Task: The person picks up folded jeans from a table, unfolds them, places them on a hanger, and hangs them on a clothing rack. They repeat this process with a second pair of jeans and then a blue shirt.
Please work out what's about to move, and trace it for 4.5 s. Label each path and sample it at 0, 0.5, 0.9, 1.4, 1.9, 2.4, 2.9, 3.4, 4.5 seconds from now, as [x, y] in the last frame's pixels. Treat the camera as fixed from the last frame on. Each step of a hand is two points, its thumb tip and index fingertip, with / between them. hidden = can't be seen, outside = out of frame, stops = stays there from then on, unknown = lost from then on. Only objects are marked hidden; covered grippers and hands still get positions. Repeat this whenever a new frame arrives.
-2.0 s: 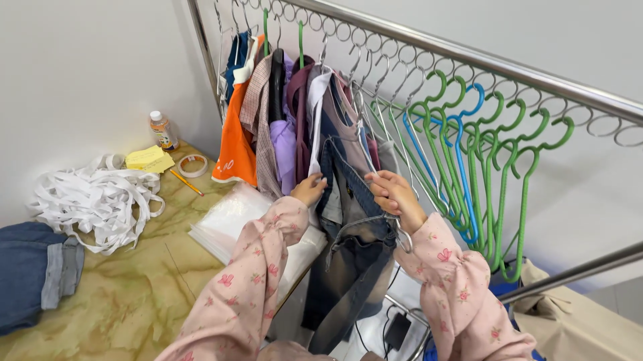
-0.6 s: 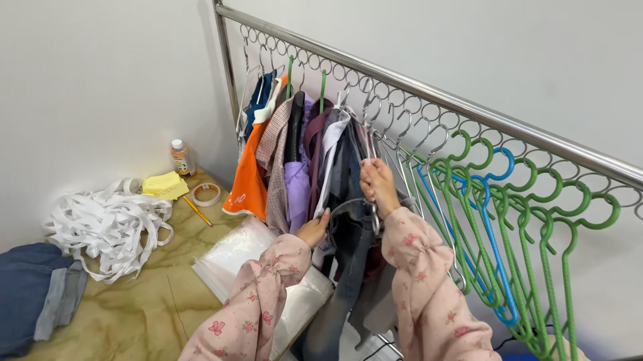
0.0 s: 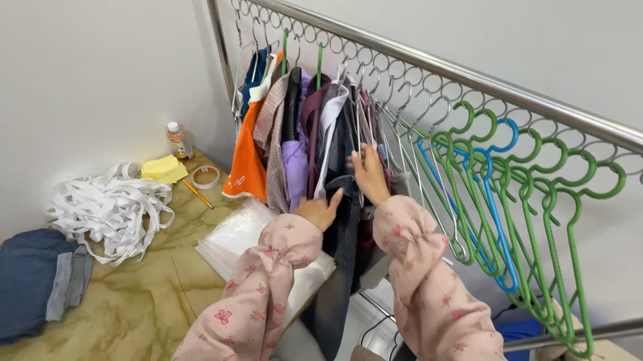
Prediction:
dark faded jeans: [339, 246] [346, 258] [352, 261] [340, 233] [351, 256] [357, 241] [354, 232] stops
pink and blue striped top: [370, 130] [377, 161] [387, 175] [382, 200] [382, 200] [383, 220] [371, 258] stops
left hand: [341, 187]/[326, 210] [388, 189]/[373, 214] [378, 185]/[373, 197] [351, 187]/[345, 199] [375, 187]/[373, 205] [367, 253]/[362, 264] [314, 311]/[320, 317] outside outside
right hand: [354, 153]/[357, 146] [378, 197]/[386, 189] [402, 210]/[407, 202] [403, 215]/[406, 202] [375, 239]/[378, 230] [391, 284]/[397, 279] [402, 334]/[407, 316] [350, 345]/[344, 340] [111, 327]/[112, 320]

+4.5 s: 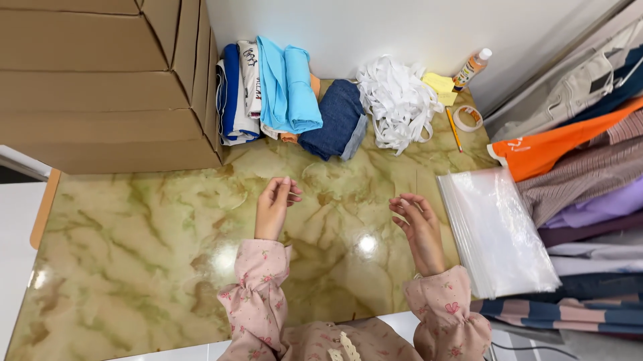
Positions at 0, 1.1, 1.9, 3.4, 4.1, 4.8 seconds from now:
blue cuffed jeans: [337, 120] [333, 117] [343, 171] [326, 174] [361, 211] [327, 222]
left hand: [286, 178]/[294, 184] [268, 164]/[278, 168] [322, 189]/[302, 183] [328, 187]/[305, 184] [353, 207]/[339, 209] [289, 224]/[277, 220]
right hand: [405, 202]/[403, 197] [332, 139]/[345, 153] [342, 204]/[350, 190] [345, 183]/[336, 194] [354, 236]/[361, 223] [345, 240]/[359, 201]

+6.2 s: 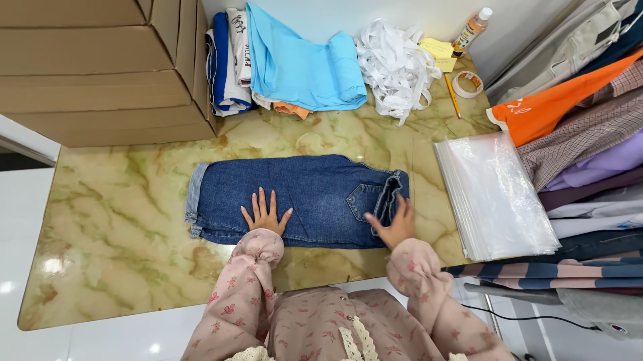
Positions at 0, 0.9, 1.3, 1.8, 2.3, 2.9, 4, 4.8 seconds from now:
blue cuffed jeans: [299, 201] [344, 250] [414, 269] [454, 250] [446, 258] [537, 308] [575, 308] [564, 302]
left hand: [293, 209]/[274, 190] [323, 226]/[312, 215] [441, 258]/[426, 228] [485, 268]/[436, 198] [487, 264]/[466, 248] [505, 191]/[508, 195] [545, 226]/[543, 225] [546, 232]/[540, 230]
right hand: [366, 216]/[398, 195] [444, 230]/[440, 206] [459, 252]/[451, 214] [487, 249]/[488, 230] [497, 255]/[495, 256] outside outside outside

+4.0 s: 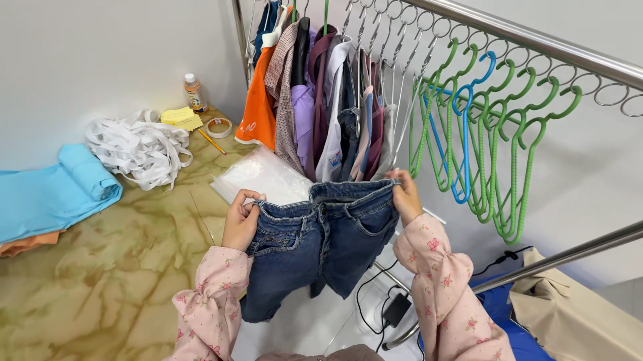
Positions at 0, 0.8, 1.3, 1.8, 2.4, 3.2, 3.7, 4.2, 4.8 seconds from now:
blue cuffed jeans: [321, 241] [325, 240] [321, 235] [325, 253] [322, 284] [314, 300] [317, 305] [319, 299] [321, 293]
silver wire hanger: [407, 110] [407, 116] [416, 114] [422, 144] [300, 232] [293, 223] [295, 223] [298, 221] [305, 223]
left hand: [262, 201]/[261, 201] [262, 205]/[259, 206] [254, 201]/[252, 202] [253, 203]/[247, 195] [224, 218]/[190, 198] [220, 224]/[206, 218] [224, 220]/[214, 224] stops
right hand: [394, 172]/[388, 173] [405, 160]/[397, 159] [405, 152]/[389, 168] [432, 220]/[416, 231] [416, 249]/[410, 269] [397, 284]/[409, 301] [399, 283]/[386, 284] [398, 284]/[371, 282] [398, 265]/[378, 275]

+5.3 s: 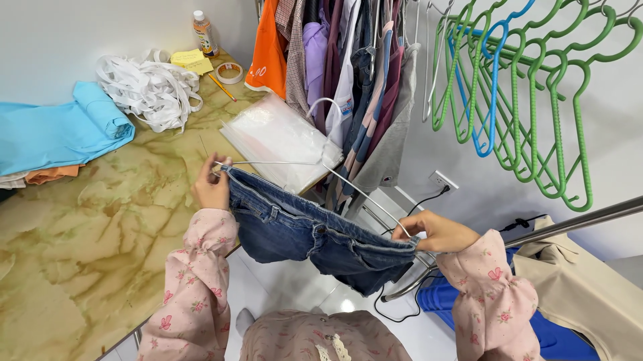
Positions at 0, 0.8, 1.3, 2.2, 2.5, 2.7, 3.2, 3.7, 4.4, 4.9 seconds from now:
blue cuffed jeans: [316, 236] [324, 224] [334, 225] [363, 234] [365, 223] [364, 224] [361, 240] [454, 254] [389, 225] [383, 171]
silver wire hanger: [323, 175] [338, 165] [361, 176] [384, 173] [395, 165] [397, 162] [375, 172] [417, 186] [409, 134] [427, 68]
left hand: [225, 166]/[214, 152] [233, 165]/[234, 167] [239, 189]/[255, 182] [271, 194]/[288, 187] [272, 191]/[283, 188] [275, 192]/[278, 189] [279, 196]/[286, 191] [372, 142]/[379, 143] [381, 122]/[389, 115] [381, 108]/[377, 109]
right hand: [400, 249]/[391, 245] [429, 182]/[423, 196] [445, 184]/[456, 204] [483, 181]/[491, 206] [492, 175]/[499, 199] [491, 176]/[498, 200] [475, 195]/[480, 210] [518, 208]/[520, 234] [446, 171]/[437, 187] [430, 104]/[420, 123]

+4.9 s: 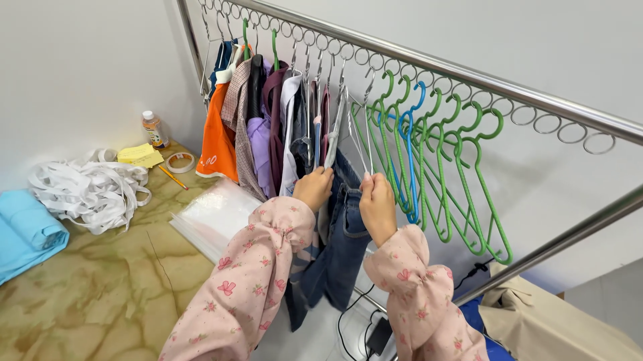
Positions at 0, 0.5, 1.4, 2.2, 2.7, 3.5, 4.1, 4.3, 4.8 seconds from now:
blue cuffed jeans: [342, 236] [351, 175] [347, 185] hidden hidden hidden hidden hidden hidden
silver wire hanger: [362, 145] [358, 108] [357, 133] hidden hidden hidden hidden hidden hidden
light blue shirt: [28, 233] [28, 233] [28, 233] [28, 233] [28, 233] outside outside outside [41, 332]
left hand: [332, 178]/[330, 178] [329, 181]/[328, 181] [344, 189]/[347, 181] [69, 256]/[86, 249] outside outside outside outside [102, 303]/[71, 293]
right hand: [370, 173]/[366, 190] [361, 145]/[357, 155] [348, 185]/[360, 166] [173, 230]/[169, 229] [58, 261]/[66, 257] [92, 229]/[132, 224] [90, 271]/[115, 244] [111, 297]/[134, 268] [207, 272]/[212, 257]

